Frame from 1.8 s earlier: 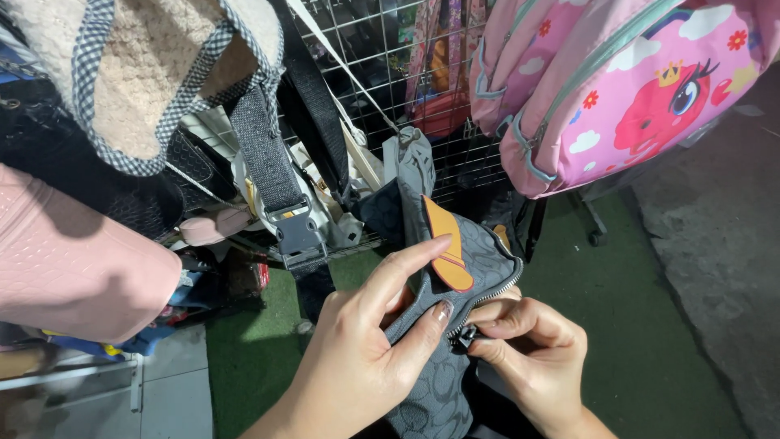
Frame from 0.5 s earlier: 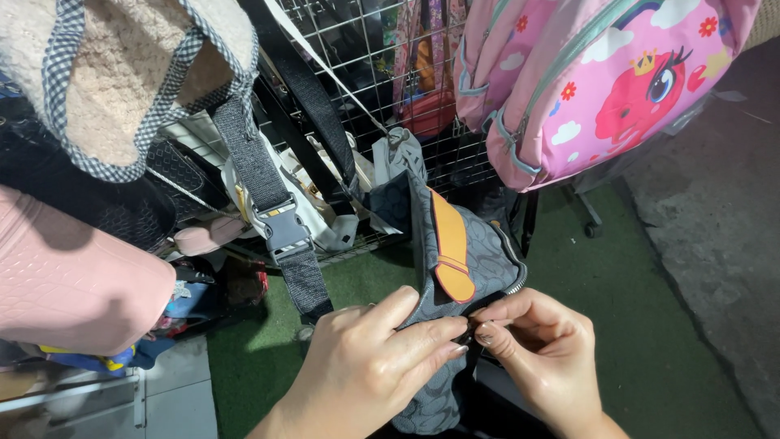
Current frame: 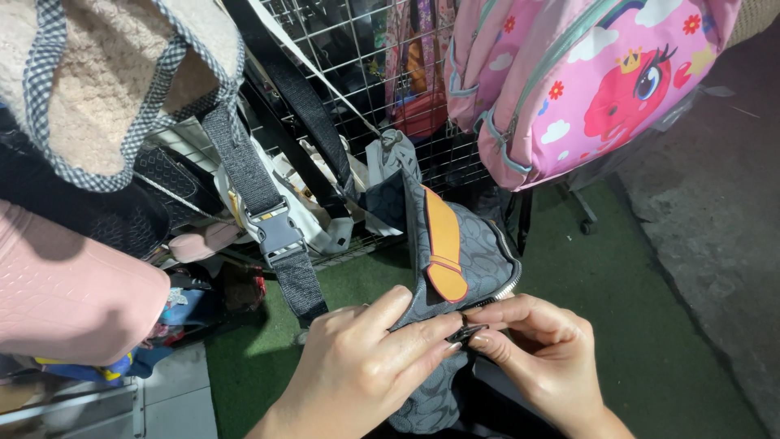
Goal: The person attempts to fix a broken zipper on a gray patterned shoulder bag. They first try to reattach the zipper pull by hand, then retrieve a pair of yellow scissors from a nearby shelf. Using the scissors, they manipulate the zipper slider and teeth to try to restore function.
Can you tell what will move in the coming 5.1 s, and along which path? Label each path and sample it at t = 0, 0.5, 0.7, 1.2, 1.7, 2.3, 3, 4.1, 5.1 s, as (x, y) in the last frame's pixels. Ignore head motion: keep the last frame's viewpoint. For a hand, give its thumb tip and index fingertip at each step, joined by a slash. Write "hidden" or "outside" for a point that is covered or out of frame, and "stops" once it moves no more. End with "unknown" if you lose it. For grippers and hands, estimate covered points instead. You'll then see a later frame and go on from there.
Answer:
gray patterned shoulder bag: (453, 287) (454, 286) (455, 286) (450, 293) (434, 263) (427, 266) hidden hidden hidden
small dark metal zipper slider: (464, 332) (463, 335) (462, 334) (456, 358) (449, 309) (560, 326) outside hidden hidden
left hand: (444, 353)/(455, 320) (444, 353)/(460, 317) (441, 355)/(457, 315) (444, 376)/(454, 332) (435, 308)/(445, 289) (488, 324)/(503, 305) outside unknown
right hand: (478, 335)/(476, 316) (472, 340)/(477, 325) (482, 342)/(485, 333) (467, 362)/(479, 357) (458, 309)/(465, 307) (570, 333)/(573, 335) outside unknown

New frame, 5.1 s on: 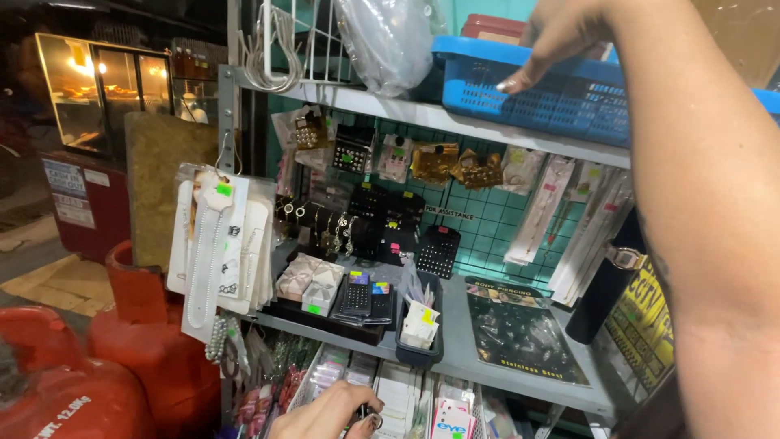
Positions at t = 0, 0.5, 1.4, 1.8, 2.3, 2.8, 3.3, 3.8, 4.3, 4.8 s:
small dark metal zipper slider: (364, 415) (375, 432) outside hidden hidden hidden hidden hidden hidden hidden
left hand: (363, 416)/(370, 400) (370, 429)/(378, 420) outside unknown

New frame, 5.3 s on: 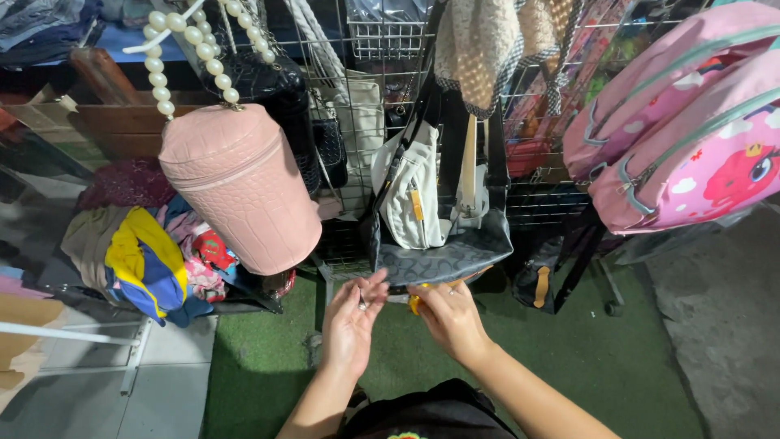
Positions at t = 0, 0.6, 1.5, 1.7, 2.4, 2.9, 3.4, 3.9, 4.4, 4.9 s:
gray patterned shoulder bag: (439, 262) (437, 258) (452, 255) (454, 252) (425, 354) (410, 358) (395, 350) (379, 334) (392, 356) (382, 381)
yellow-handled scissors: (414, 301) (425, 288) (447, 296) (462, 294) (618, 319) (536, 375) (598, 352) (566, 352) (580, 365) (580, 387)
left hand: (354, 286)/(366, 284) (364, 249)/(352, 240) (389, 249)/(373, 225) (404, 250)/(382, 258) (387, 339)/(415, 329) (400, 383)/(400, 359) (301, 321)/(332, 297) (235, 330)/(265, 308) (216, 324)/(248, 309) (274, 293)/(303, 289)
right hand: (420, 307)/(416, 287) (416, 310)/(419, 278) (446, 306)/(448, 271) (462, 307)/(456, 286) (577, 318)/(596, 292) (537, 385)/(517, 352) (575, 352)/(573, 326) (563, 366)/(544, 310) (558, 385)/(562, 331) (559, 411)/(554, 355)

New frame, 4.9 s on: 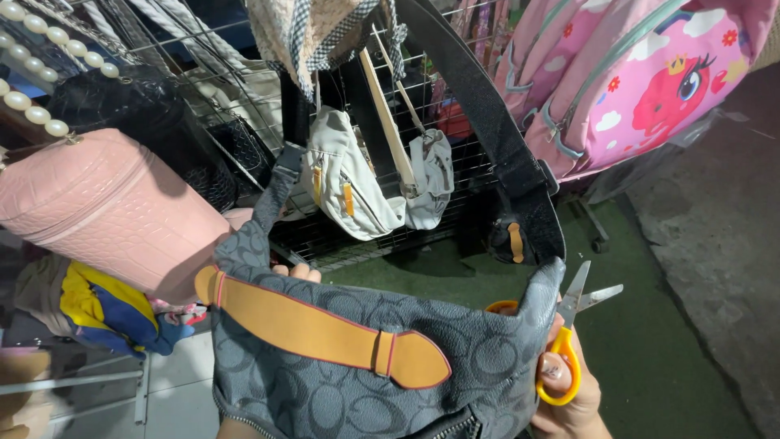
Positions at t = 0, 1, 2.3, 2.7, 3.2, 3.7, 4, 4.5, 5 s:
gray patterned shoulder bag: (372, 360) (407, 337) (414, 329) (418, 332) (415, 328) (427, 312) (467, 292) (483, 289) (486, 290)
small dark metal zipper slider: hidden hidden hidden hidden hidden hidden (389, 355) (407, 362) (410, 357)
yellow-handled scissors: (565, 335) hidden (483, 375) (507, 360) (485, 366) (506, 356) (541, 341) (549, 335) (550, 333)
left hand: (252, 287)/(280, 280) (266, 291)/(304, 273) unknown
right hand: (547, 362)/(539, 309) (560, 305)/(549, 277) (470, 381)/(480, 350) (515, 380)/(505, 354) (474, 381)/(474, 346) (502, 377)/(491, 336) (545, 366)/(522, 320) (551, 359)/(531, 317) (555, 360)/(534, 313)

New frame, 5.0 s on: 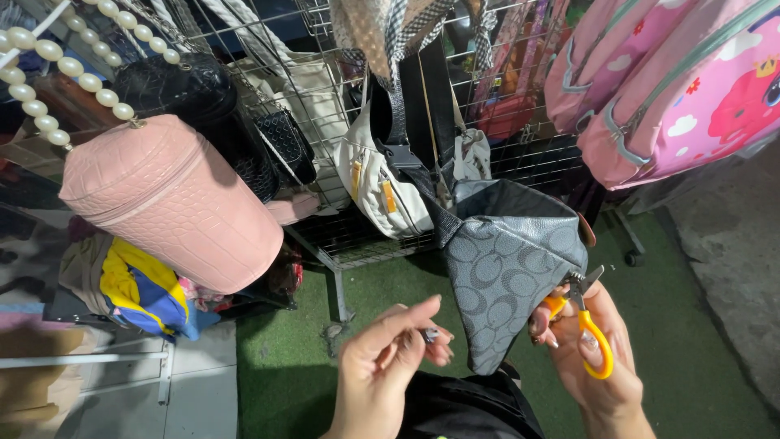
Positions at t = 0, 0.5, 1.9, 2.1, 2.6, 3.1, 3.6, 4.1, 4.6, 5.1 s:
small dark metal zipper slider: (429, 335) (425, 323) (431, 321) (428, 316) (442, 345) (442, 343) (441, 346) (455, 354) (463, 356) (466, 360)
left hand: (426, 340)/(434, 308) (415, 321)/(429, 290) (415, 326)/(425, 307) (415, 323)/(428, 301) (436, 347)/(444, 332) (437, 344)/(443, 330) (434, 346)/(439, 328) (467, 372)/(459, 341) (472, 364)/(467, 332) (469, 365)/(468, 328)

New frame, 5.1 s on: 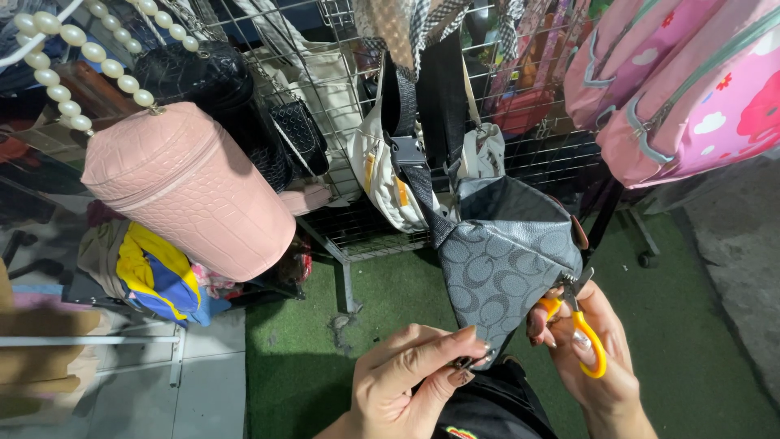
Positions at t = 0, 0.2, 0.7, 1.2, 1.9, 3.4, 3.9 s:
gray patterned shoulder bag: (503, 265) (503, 265) (498, 265) (496, 263) (468, 258) (463, 236) (452, 238)
small dark metal zipper slider: (466, 361) (467, 366) (452, 353) (458, 353) (481, 328) (498, 321) hidden
yellow-handled scissors: (575, 313) (573, 313) (567, 313) (565, 312) (530, 317) (497, 294) (491, 291)
left hand: (469, 366)/(469, 328) (471, 373)/(469, 346) (454, 367)/(454, 348) (463, 363)/(460, 351) (480, 330)/(473, 316) (498, 329)/(493, 316) (480, 342)/(508, 323)
right hand: (578, 339)/(555, 294) (578, 339)/(553, 293) (570, 337)/(547, 294) (569, 337)/(547, 294) (534, 341)/(517, 304) (491, 321)/(493, 289) (487, 319)/(485, 287)

